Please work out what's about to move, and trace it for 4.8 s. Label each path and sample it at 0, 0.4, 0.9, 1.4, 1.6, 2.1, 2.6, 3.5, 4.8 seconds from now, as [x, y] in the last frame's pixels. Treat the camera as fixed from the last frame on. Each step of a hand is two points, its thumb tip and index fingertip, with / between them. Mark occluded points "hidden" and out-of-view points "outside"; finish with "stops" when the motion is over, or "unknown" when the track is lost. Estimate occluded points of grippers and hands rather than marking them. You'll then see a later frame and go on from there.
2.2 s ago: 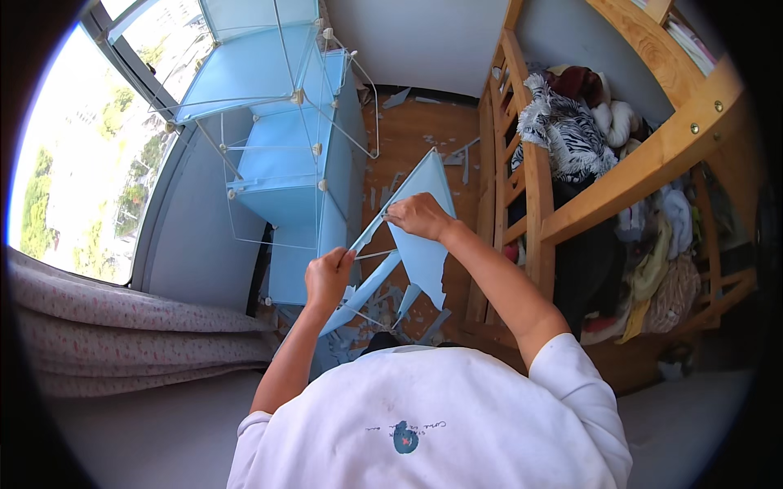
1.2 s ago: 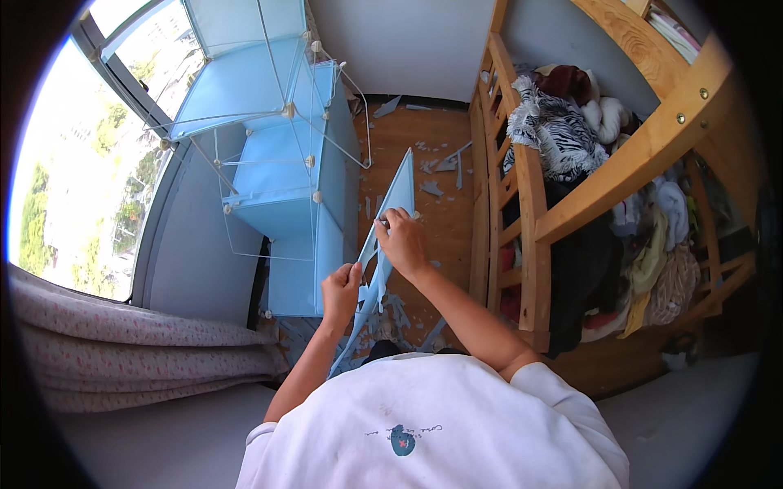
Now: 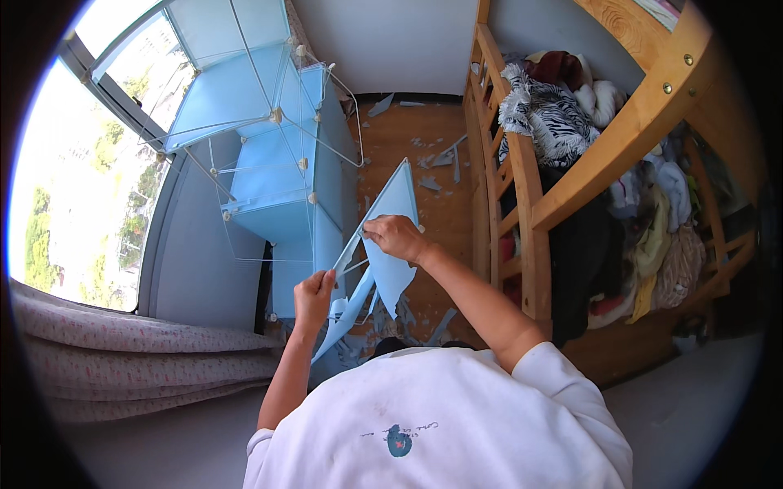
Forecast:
wire frame with torn blue panel: [378, 244] [384, 236] [383, 235] [361, 232] [345, 232] [308, 223] [342, 219] [333, 217] [344, 240]
torn blue plastic sheet: [391, 276] [388, 280] [392, 254] [407, 272] [427, 259] [434, 257] [388, 255] [454, 212] [446, 236]
small utility knife: [366, 233] [377, 232] [390, 230] [401, 228] [448, 224] hidden hidden hidden [364, 223]
left hand: [332, 270]/[331, 284] [366, 276]/[364, 289] [356, 271]/[355, 283] [312, 261]/[317, 279] [284, 261]/[291, 281] [218, 279]/[231, 293] [280, 287]/[286, 307] [267, 272]/[279, 276] [277, 202]/[280, 202]
right hand: [366, 234]/[369, 233] [368, 235]/[384, 234] [377, 225]/[380, 225] [392, 236]/[405, 228] [439, 228]/[451, 225] [466, 220]/[475, 222] [377, 216]/[386, 212] [410, 166]/[415, 158] [362, 229]/[372, 217]

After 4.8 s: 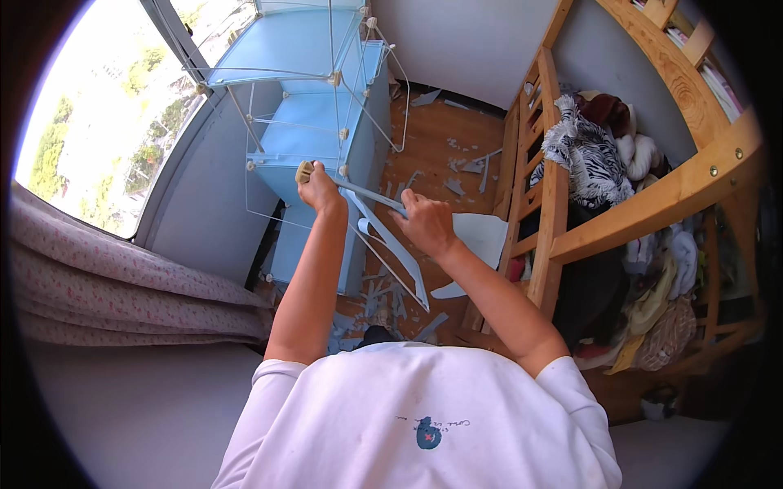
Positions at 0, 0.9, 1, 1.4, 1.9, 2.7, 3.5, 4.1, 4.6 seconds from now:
wire frame with torn blue panel: [373, 220] [380, 209] [382, 213] [378, 210] [383, 219] [374, 233] [401, 222] [414, 219] [420, 222]
torn blue plastic sheet: [477, 244] [481, 265] [463, 265] [507, 263] [473, 235] [470, 228] stops
small utility knife: [399, 209] [450, 240] [470, 234] [544, 225] [480, 204] [405, 256] [408, 226] [418, 226] [429, 232]
left hand: [315, 163]/[317, 164] [297, 165]/[295, 164] [302, 170]/[300, 168] [296, 171]/[293, 166] [314, 156]/[318, 152] [321, 164]/[314, 163] [386, 194]/[405, 200] [407, 193]/[420, 201] [411, 163]/[417, 179]
right hand: [395, 214]/[408, 205] [442, 234]/[463, 245] [462, 231]/[477, 241] [536, 216]/[539, 232] [477, 207]/[484, 201] [400, 260]/[399, 261] [412, 231]/[416, 229] [412, 231]/[413, 218] [406, 209]/[416, 212]

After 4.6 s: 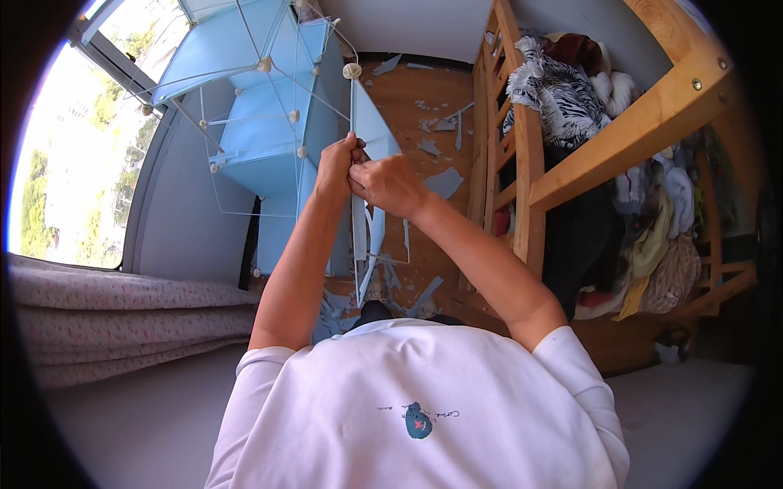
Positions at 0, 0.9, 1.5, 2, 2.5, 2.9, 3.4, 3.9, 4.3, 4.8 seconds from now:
wire frame with torn blue panel: [372, 189] [360, 177] [371, 170] [391, 190] [402, 189] [385, 191] [385, 204] [390, 227] [383, 220] [380, 231]
small utility knife: [382, 198] [405, 210] [359, 225] [367, 209] [376, 212] [384, 214] [401, 191] [403, 192] [395, 186] [392, 186]
left hand: [353, 131]/[362, 145] [335, 122]/[345, 136] [359, 126]/[370, 139] [368, 155]/[378, 158] [384, 149]/[391, 151] [369, 136]/[380, 138] [384, 157]/[399, 162] [388, 188]/[394, 178] [390, 188]/[397, 180] [394, 193]/[387, 182]
right hand: [351, 179]/[362, 180] [394, 208]/[407, 216] [351, 237]/[372, 231] [356, 217]/[370, 217] [365, 207]/[381, 212] [373, 227]/[384, 219] [393, 193]/[390, 192] [401, 187]/[406, 178] [402, 185]/[402, 181] [399, 177]/[402, 180]

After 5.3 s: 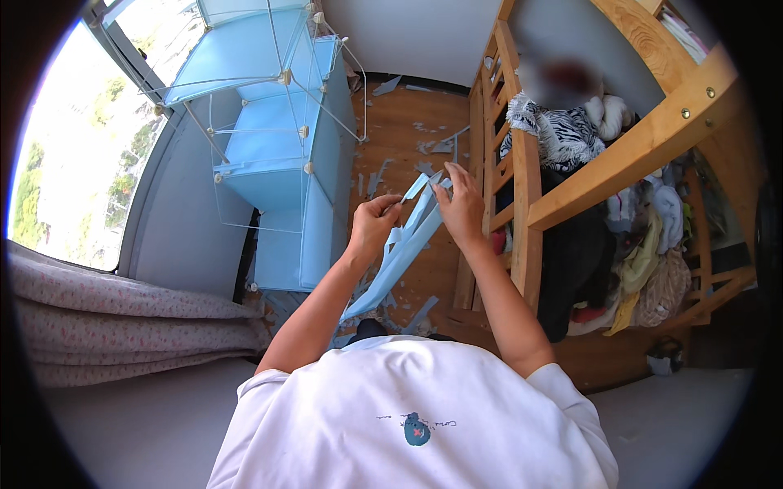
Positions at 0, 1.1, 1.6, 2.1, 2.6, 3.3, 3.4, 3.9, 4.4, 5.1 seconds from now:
wire frame with torn blue panel: [401, 241] [382, 264] [385, 250] [377, 233] [378, 252] [370, 254] [372, 252] [387, 245] [386, 227] [394, 226]
small utility knife: [437, 178] hidden hidden [393, 187] [378, 211] [370, 199] [373, 204] [404, 204] [401, 202] [397, 215]
left hand: [399, 206]/[402, 201] [381, 214]/[380, 208] [376, 219]/[372, 213] [363, 221]/[362, 217] [372, 216]/[376, 219] [364, 209]/[363, 208] [364, 209]/[363, 208] [376, 210]/[375, 210] [369, 203]/[374, 201] [378, 209]/[379, 206]
right hand: [437, 185]/[444, 169] [381, 196]/[386, 200] [411, 162]/[405, 172] [393, 191]/[389, 182] [375, 215]/[372, 210] [372, 193]/[367, 202] [372, 193]/[367, 201] [399, 205]/[396, 201] [400, 204]/[399, 196] [397, 208]/[391, 211]

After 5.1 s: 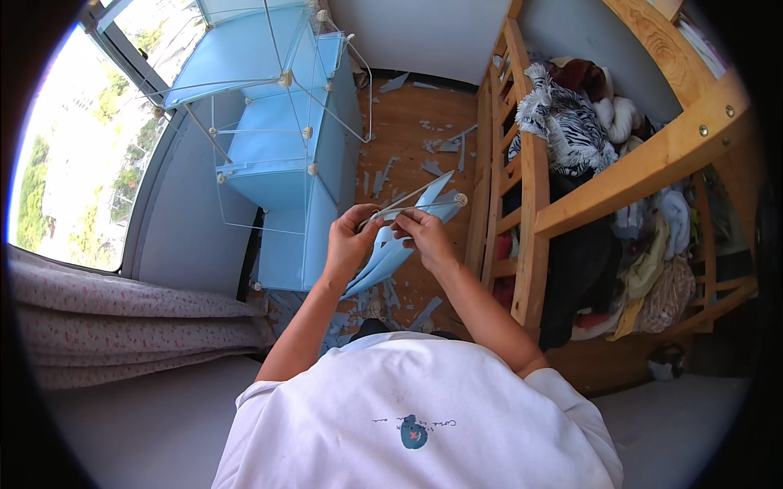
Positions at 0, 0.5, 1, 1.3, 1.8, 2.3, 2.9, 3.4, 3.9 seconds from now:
wire frame with torn blue panel: [396, 235] [398, 238] [386, 238] [387, 239] [383, 222] [393, 243] [406, 239] [405, 241] [407, 247]
small utility knife: [399, 222] [407, 217] [395, 224] [393, 225] [394, 213] [394, 215] [418, 215] [411, 220] [410, 227]
left hand: [380, 217]/[381, 214] [376, 216]/[377, 219] [378, 212]/[378, 228] [380, 212]/[375, 228] [377, 212]/[375, 224] [378, 220]/[378, 224] [368, 215]/[364, 231] [377, 222]/[378, 220] [366, 229]/[372, 217]
right hand: [399, 215]/[393, 218] [400, 222]/[401, 216] [390, 222]/[392, 212] [388, 221]/[395, 222] [393, 213]/[394, 209] [393, 218]/[394, 210] [412, 219]/[413, 211] [408, 224]/[409, 218] [403, 232]/[399, 234]

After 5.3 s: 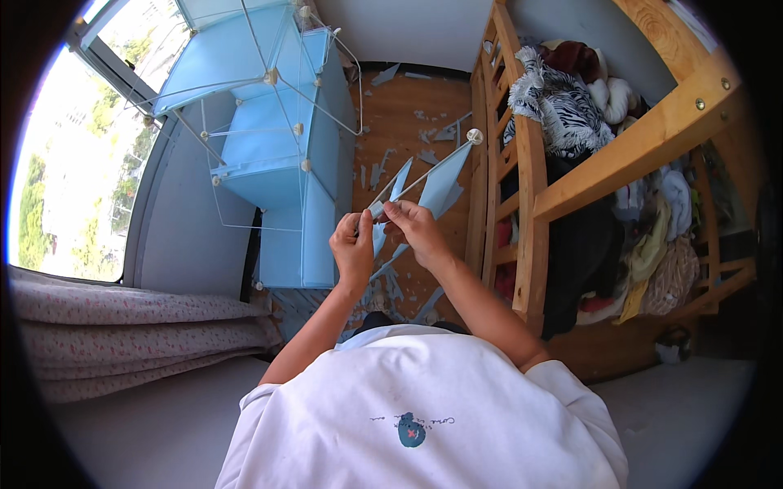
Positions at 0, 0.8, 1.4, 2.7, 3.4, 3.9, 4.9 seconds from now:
wire frame with torn blue panel: [410, 214] [406, 222] [396, 214] [413, 207] [393, 238] [402, 240] [394, 240]
left hand: [367, 212]/[368, 222] [365, 219]/[373, 230] [385, 223]/[379, 232] [405, 216]/[395, 226] [398, 204]/[405, 212] [403, 219]/[406, 217] [397, 230]/[398, 229]
right hand: [387, 207]/[382, 217] [393, 213]/[391, 215] [395, 202]/[387, 215] [411, 184]/[399, 193] [401, 226]/[401, 211] [411, 225]/[410, 212] [403, 231]/[405, 220]

